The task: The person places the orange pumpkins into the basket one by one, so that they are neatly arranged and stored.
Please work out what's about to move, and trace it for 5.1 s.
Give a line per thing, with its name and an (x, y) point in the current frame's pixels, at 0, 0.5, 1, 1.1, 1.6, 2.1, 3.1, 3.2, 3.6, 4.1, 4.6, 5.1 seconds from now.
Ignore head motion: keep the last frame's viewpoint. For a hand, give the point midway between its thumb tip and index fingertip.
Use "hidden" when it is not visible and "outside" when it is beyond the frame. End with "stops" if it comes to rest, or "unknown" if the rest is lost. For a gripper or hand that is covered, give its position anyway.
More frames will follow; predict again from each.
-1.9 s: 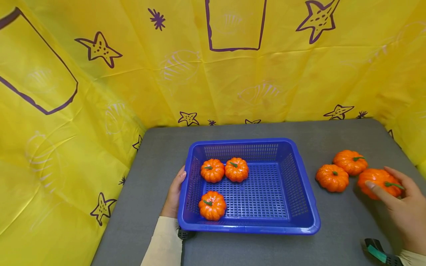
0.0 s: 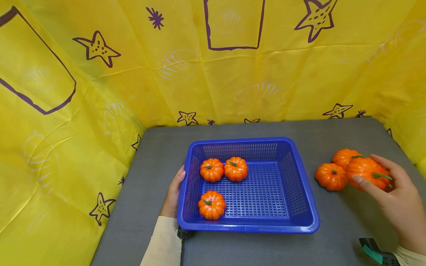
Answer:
small orange pumpkin: (367, 174) (356, 174) (338, 175) (335, 175) (324, 177) (317, 178) (300, 182) (295, 183) (288, 185) (277, 188) (266, 191) (255, 194)
right hand: (366, 167) (353, 168) (335, 170) (331, 171) (321, 174) (313, 175) (292, 182) (287, 183) (278, 186) (268, 190) (256, 193) (245, 196)

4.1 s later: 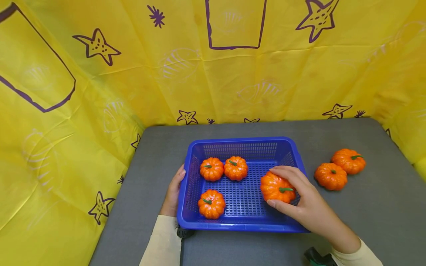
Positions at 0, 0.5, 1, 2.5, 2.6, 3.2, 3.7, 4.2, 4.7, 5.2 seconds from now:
small orange pumpkin: (278, 188) (267, 191) (255, 193) (240, 202) stops
right hand: (268, 190) (257, 192) (245, 195) (229, 205) (229, 205) (230, 207) (230, 205) (230, 203) (232, 201) (240, 197)

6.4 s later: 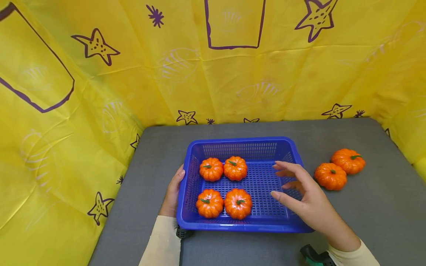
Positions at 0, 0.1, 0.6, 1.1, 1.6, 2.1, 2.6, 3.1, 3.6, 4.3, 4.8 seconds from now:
right hand: (274, 179) (276, 179) (287, 175) (299, 171) (308, 169) (320, 165) (328, 162) (331, 162) (331, 164) (329, 167) (324, 170)

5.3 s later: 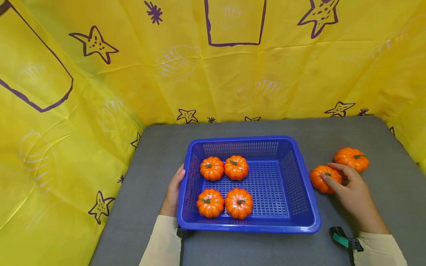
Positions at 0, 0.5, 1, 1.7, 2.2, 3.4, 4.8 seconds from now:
small orange pumpkin: (326, 179) (326, 179) (327, 178) (327, 176) (328, 173) (323, 169) (301, 168)
right hand: (326, 170) (327, 170) (328, 169) (330, 167) (332, 164) (328, 162) (301, 162)

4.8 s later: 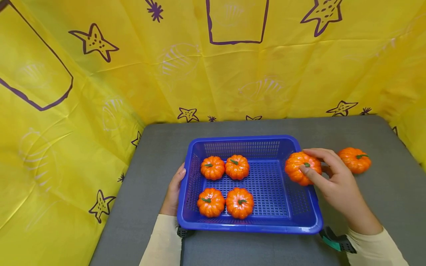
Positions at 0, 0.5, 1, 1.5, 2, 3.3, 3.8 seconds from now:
small orange pumpkin: (303, 168) (295, 163) (283, 164) (276, 164) (271, 162) (265, 174) (264, 169)
right hand: (303, 162) (294, 157) (282, 159) (274, 160) (266, 158) (262, 170) (262, 166)

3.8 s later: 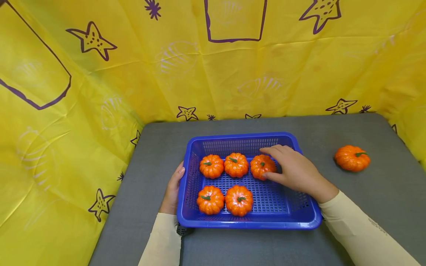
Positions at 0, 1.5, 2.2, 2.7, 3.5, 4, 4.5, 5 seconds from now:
right hand: (261, 164) (311, 139) (331, 134) (339, 132) (349, 131) (351, 134) (370, 132) (364, 138)

